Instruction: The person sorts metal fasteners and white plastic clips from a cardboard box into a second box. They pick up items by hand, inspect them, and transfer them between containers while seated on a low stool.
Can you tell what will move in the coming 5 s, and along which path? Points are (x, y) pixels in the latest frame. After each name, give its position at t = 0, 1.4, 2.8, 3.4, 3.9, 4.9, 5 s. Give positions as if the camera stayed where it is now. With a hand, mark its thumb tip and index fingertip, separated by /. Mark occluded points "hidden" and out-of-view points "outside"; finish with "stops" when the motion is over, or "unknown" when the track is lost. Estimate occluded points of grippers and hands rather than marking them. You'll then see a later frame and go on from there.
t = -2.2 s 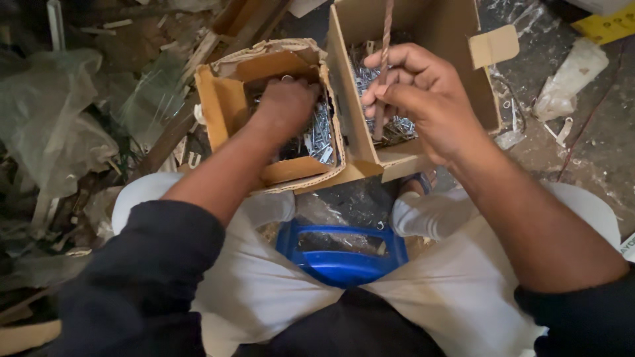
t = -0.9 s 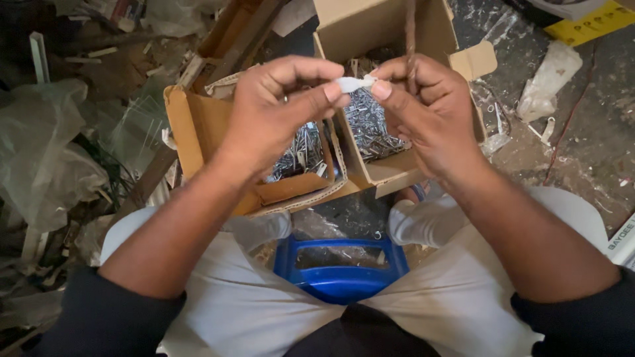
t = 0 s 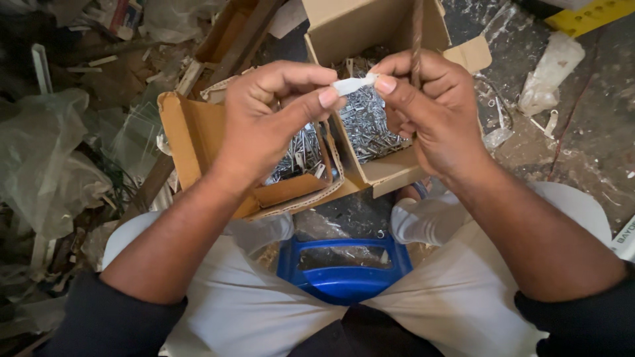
left hand: (327, 96)/(330, 79) (341, 87)/(341, 54) unknown
right hand: (384, 83)/(377, 77) (369, 86)/(363, 83) (374, 85)/(371, 57) (358, 115)/(361, 101) (344, 132)/(346, 120) (353, 129)/(354, 115) (354, 126)/(355, 114)

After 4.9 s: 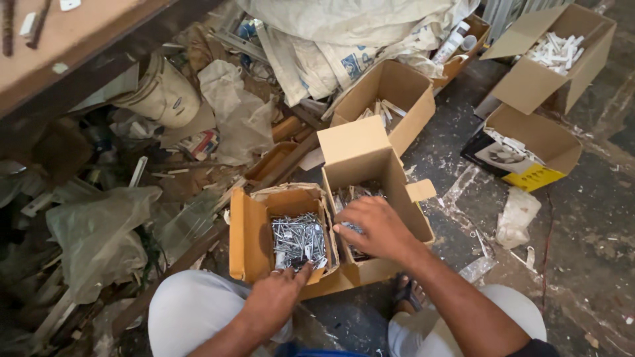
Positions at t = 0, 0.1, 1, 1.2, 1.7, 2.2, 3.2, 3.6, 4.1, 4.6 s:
left hand: (290, 289)/(306, 263) (289, 291)/(307, 263) (291, 287)/(306, 263) (293, 287)/(306, 265) (303, 270)/(289, 251) (297, 302)/(286, 285) (301, 259)/(308, 257) (293, 257)/(301, 251) (313, 211)/(311, 199) (323, 236)/(318, 203)
right hand: (338, 230)/(341, 221) (339, 228)/(342, 221) (340, 227)/(340, 219) (342, 226)/(340, 217) (345, 230)/(346, 219) (343, 228)/(344, 218) (351, 244)/(352, 229) (353, 233)/(354, 222) (325, 225)/(330, 204) (338, 230)/(337, 206)

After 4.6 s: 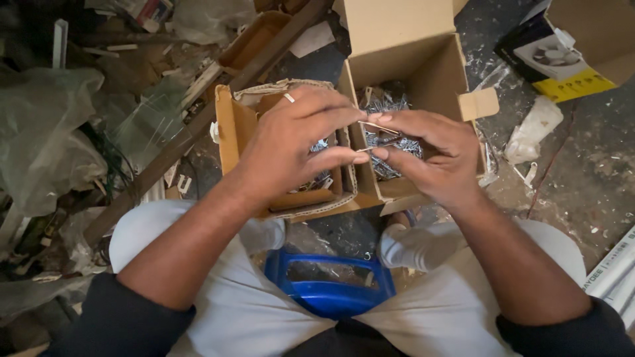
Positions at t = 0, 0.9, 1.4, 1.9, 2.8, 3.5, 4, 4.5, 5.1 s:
small dark flat piece with shiny edges: (377, 138) outside hidden hidden hidden hidden hidden hidden hidden
left hand: (361, 163)/(359, 115) (5, 49)/outside unknown
right hand: (379, 154)/(383, 119) (404, 122)/(404, 103) (391, 142)/(390, 122) (391, 145)/(393, 130) (378, 142)/(380, 131) (380, 128)/(382, 117) (377, 114)/(381, 103) (382, 129)/(388, 121) (402, 124)/(402, 117)

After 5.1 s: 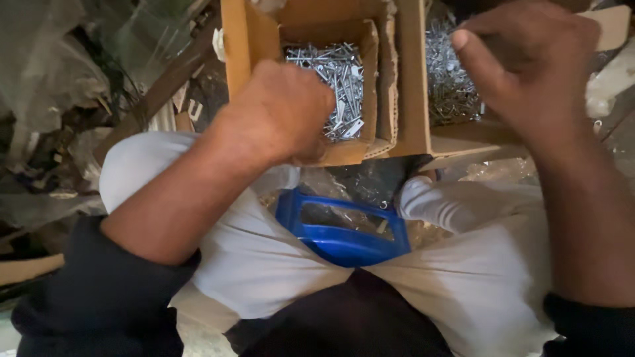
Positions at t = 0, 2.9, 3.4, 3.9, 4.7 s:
small orange-brown cardboard box of screws: (316, 87) hidden (332, 78) stops
right hand: (477, 49)/(479, 38) (322, 117)/(313, 109) outside unknown

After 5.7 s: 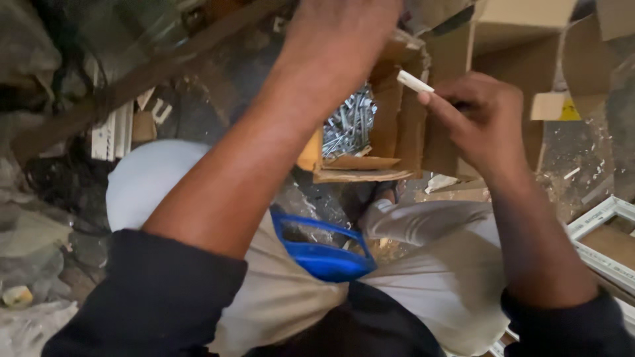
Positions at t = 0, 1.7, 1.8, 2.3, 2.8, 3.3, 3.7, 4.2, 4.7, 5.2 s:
white U-shaped plastic spacer: hidden hidden hidden hidden hidden hidden (389, 99) (365, 99) (393, 109) (483, 31)
right hand: (421, 98)/(430, 94) (364, 206)/(367, 173) (360, 214)/(364, 172) (350, 235)/(346, 180) (351, 240)/(347, 184) (347, 238)/(344, 185) (349, 239)/(347, 184) (349, 240)/(348, 182) (354, 239)/(352, 183) (340, 224)/(343, 169)

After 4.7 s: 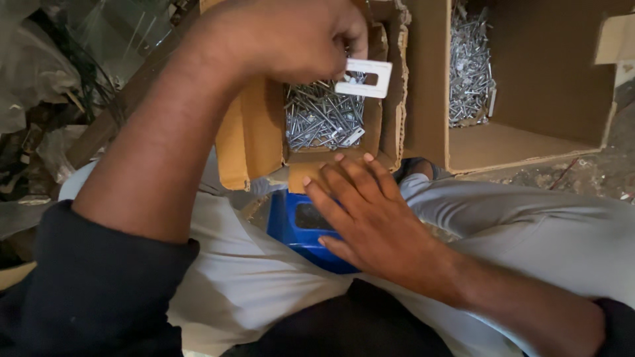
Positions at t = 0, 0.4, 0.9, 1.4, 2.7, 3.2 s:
white U-shaped plastic spacer: (364, 78) outside hidden hidden hidden hidden
left hand: (329, 69)/(351, 59) outside unknown
right hand: (325, 244)/(312, 181) (318, 223)/(306, 163) (326, 224)/(304, 162) (332, 243)/(315, 187) (324, 241)/(306, 182) (325, 244)/(309, 185)

